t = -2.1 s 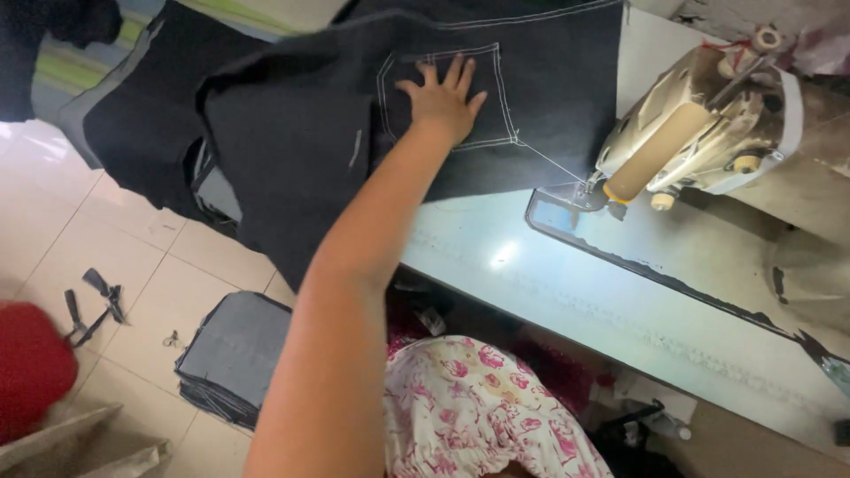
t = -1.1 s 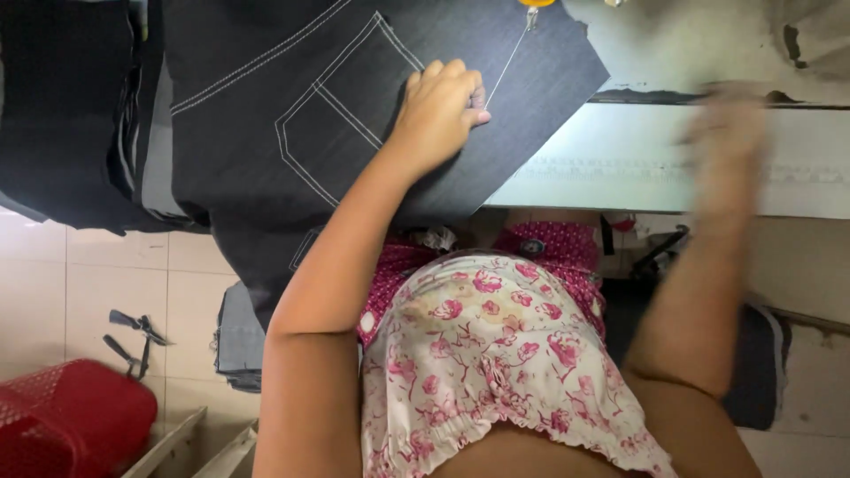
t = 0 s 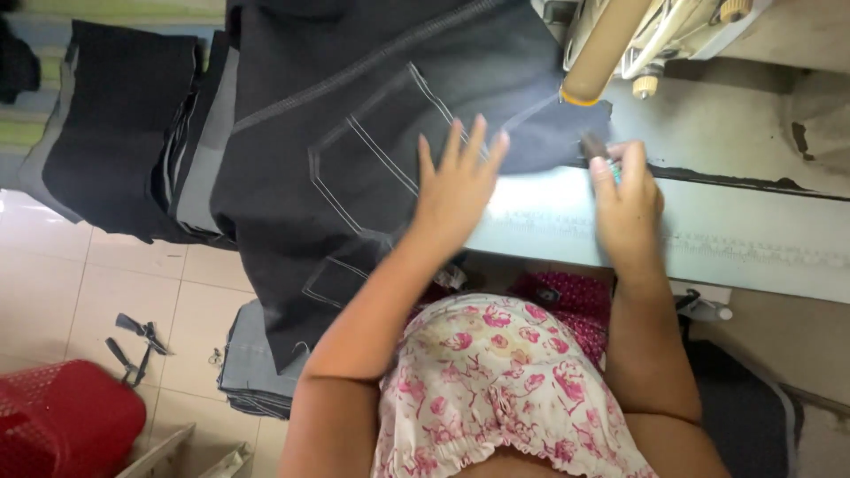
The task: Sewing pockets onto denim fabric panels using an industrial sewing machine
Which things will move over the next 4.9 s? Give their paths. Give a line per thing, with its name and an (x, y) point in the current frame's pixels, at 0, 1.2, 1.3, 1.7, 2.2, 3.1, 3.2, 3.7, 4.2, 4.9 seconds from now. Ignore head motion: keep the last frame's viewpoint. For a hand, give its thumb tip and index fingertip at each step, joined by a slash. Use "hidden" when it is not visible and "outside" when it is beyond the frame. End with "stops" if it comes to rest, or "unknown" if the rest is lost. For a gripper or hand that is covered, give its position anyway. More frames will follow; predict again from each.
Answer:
large dark denim panel with white stitching: (372, 139) (390, 170) (391, 170) (411, 163) (408, 181) (404, 171) (405, 171) (368, 158) (377, 140) (410, 153)
teal thread snips: (604, 159) (572, 206) (556, 215) (559, 207) (533, 183) (500, 160) (498, 158) (764, 173) (807, 188) (796, 168)
left hand: (501, 187)/(504, 141) (531, 216)/(518, 193) (528, 195)/(514, 190) (446, 132)/(453, 114) (473, 168)/(467, 165) (477, 146)/(476, 145) (468, 130)/(467, 131) (414, 127)/(410, 81) unknown
right hand: (596, 165)/(601, 159) (552, 203)/(561, 188) (543, 214)/(555, 199) (539, 218)/(546, 179) (532, 187)/(534, 190) (490, 158)/(511, 169) (497, 159)/(518, 168) (734, 177)/(790, 163) (444, 281)/(433, 274) (770, 184)/(811, 172)

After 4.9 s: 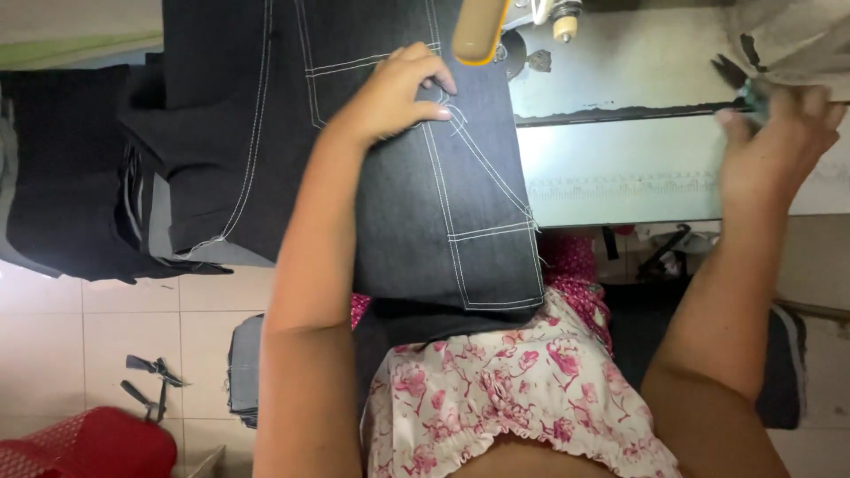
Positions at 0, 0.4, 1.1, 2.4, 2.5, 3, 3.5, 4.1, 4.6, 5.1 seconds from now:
large dark denim panel with white stitching: (352, 146) (348, 150) (353, 141) (433, 147) (484, 142) (510, 149) (519, 139) (526, 140) (522, 152) (523, 158)
teal thread snips: (746, 90) (700, 97) (614, 83) (723, 82) hidden hidden hidden hidden hidden hidden
left hand: (444, 117)/(448, 91) (456, 99)/(451, 89) (417, 55)/(409, 10) (426, 102)/(416, 58) (458, 80)/(456, 41) (462, 86)/(461, 46) (459, 73)/(461, 30) (458, 69)/(458, 24) (467, 66)/(498, 50) (445, 38)/(490, 78)
right hand: (725, 111)/(763, 92) (722, 92)/(721, 77) (590, 85)/(620, 84) (688, 149)/(665, 110) (757, 149)/(742, 106) (590, 119)/(592, 72) (471, 284)/(457, 279) (574, 98)/(560, 77) (521, 75)/(522, 74) (511, 76)/(511, 64)

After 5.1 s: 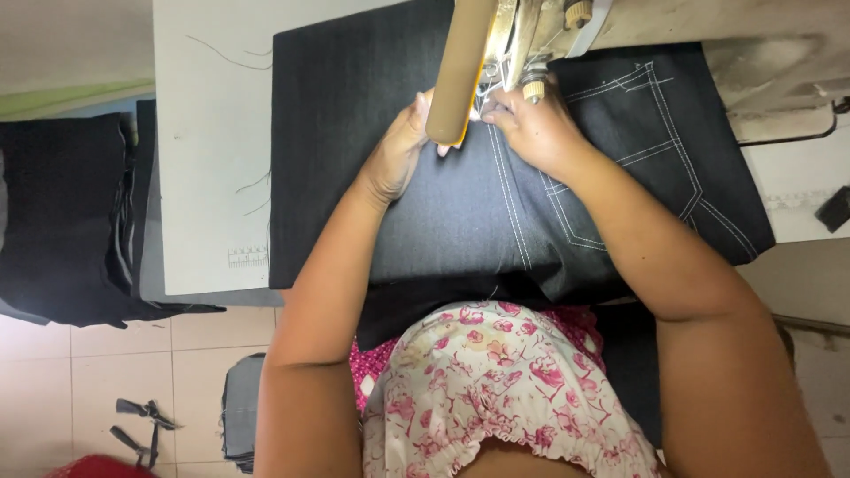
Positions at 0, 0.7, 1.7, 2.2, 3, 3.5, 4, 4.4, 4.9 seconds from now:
denim pocket piece: (243, 405) (243, 405) (243, 405) (265, 393) (161, 323) (332, 178) (331, 159) (328, 152) (328, 152)
left hand: (421, 94)/(467, 124) (470, 131)/(482, 151) (270, 406)/(251, 404) (286, 417)/(278, 432) (200, 359)/(210, 321) (318, 242)/(288, 184) (306, 226)/(302, 232) (307, 221)/(296, 231) (309, 236)/(308, 227)
right hand: (489, 114)/(488, 102) (500, 96)/(511, 104) unknown

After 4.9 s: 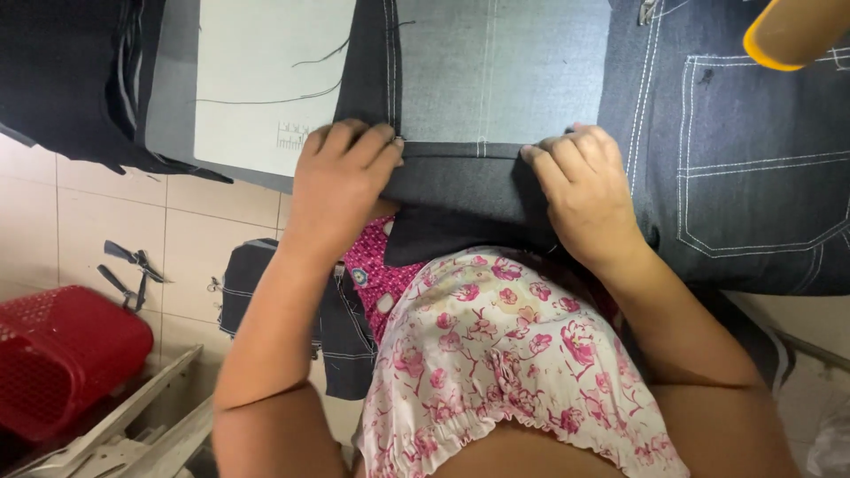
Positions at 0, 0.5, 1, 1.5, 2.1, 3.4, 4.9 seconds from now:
denim pocket piece: (489, 73) (448, 161) (483, 159) (491, 156) (486, 153) stops
left hand: (393, 162)/(397, 152) (484, 16)/(466, 26) (556, 65)/(544, 68) (566, 61)/(556, 65) (567, 67)/(554, 66) (569, 62)/(566, 65) (584, 67)/(580, 54)
right hand: (530, 157)/(527, 151) (486, 219)/(507, 172) (556, 217)/(563, 163) (568, 213)/(576, 158) (665, 171)/(654, 139) (681, 153)/(721, 92) (678, 152)/(719, 92)

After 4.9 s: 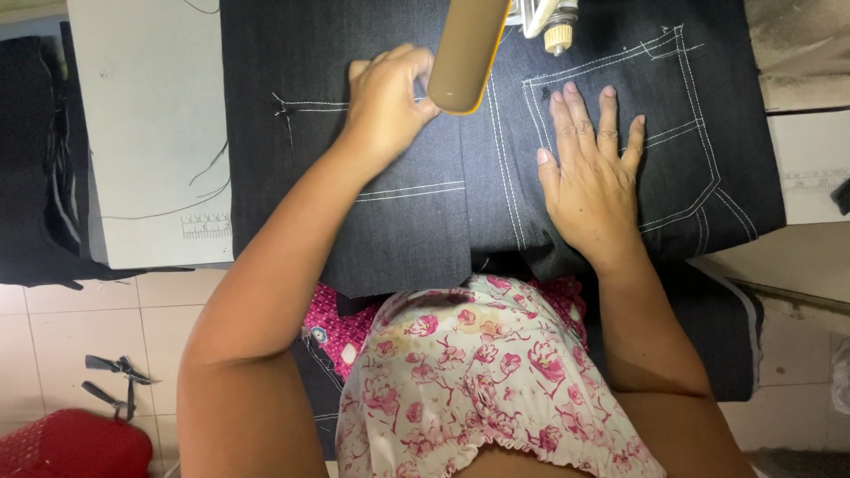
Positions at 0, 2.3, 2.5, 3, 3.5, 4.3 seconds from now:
large dark denim panel with white stitching: (502, 159) (534, 136) (532, 132) (549, 147) (536, 134) (530, 135)
denim pocket piece: (381, 195) (404, 150) stops
left hand: (445, 100)/(434, 90) (494, 139)/(492, 73) (500, 145)/(492, 73) (505, 149)/(499, 80) (353, 68)/(325, 40) (331, 61)/(312, 64)

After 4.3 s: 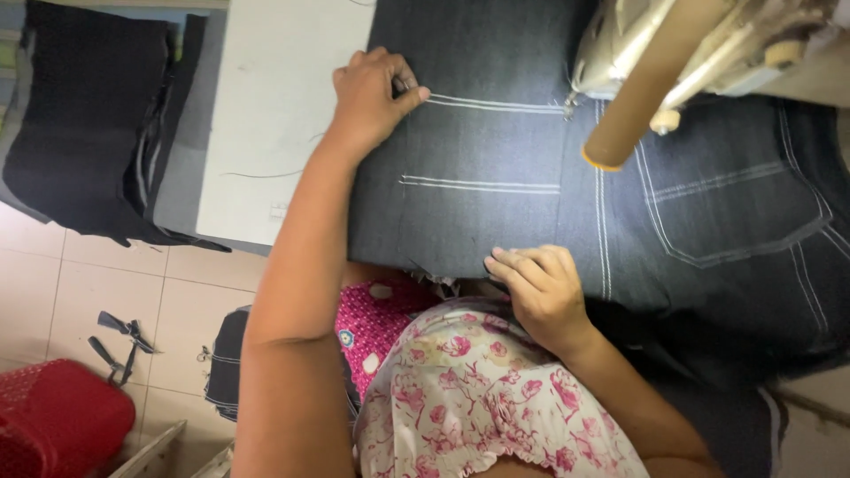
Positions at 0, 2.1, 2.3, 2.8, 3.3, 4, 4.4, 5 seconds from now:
large dark denim panel with white stitching: (598, 193) (601, 226) (597, 219) (600, 199) (590, 192) (592, 192) (593, 197) (593, 210)
denim pocket piece: (481, 186) (476, 188) (476, 188) (475, 177) (468, 162) (474, 160) stops
left hand: (427, 95)/(411, 94) (550, 247)/(557, 179) (544, 242)/(556, 179) (544, 238)/(559, 178) (533, 217)/(547, 159) (421, 79)/(407, 80) (423, 86)/(410, 67) (526, 259)/(548, 221)
right hand: (497, 267)/(489, 264) (795, 227)/(835, 222) (628, 210)/(640, 161) (630, 197)/(644, 145) (603, 203)/(611, 149) (506, 241)/(504, 237) (504, 244)/(502, 240) (543, 185)/(539, 186)

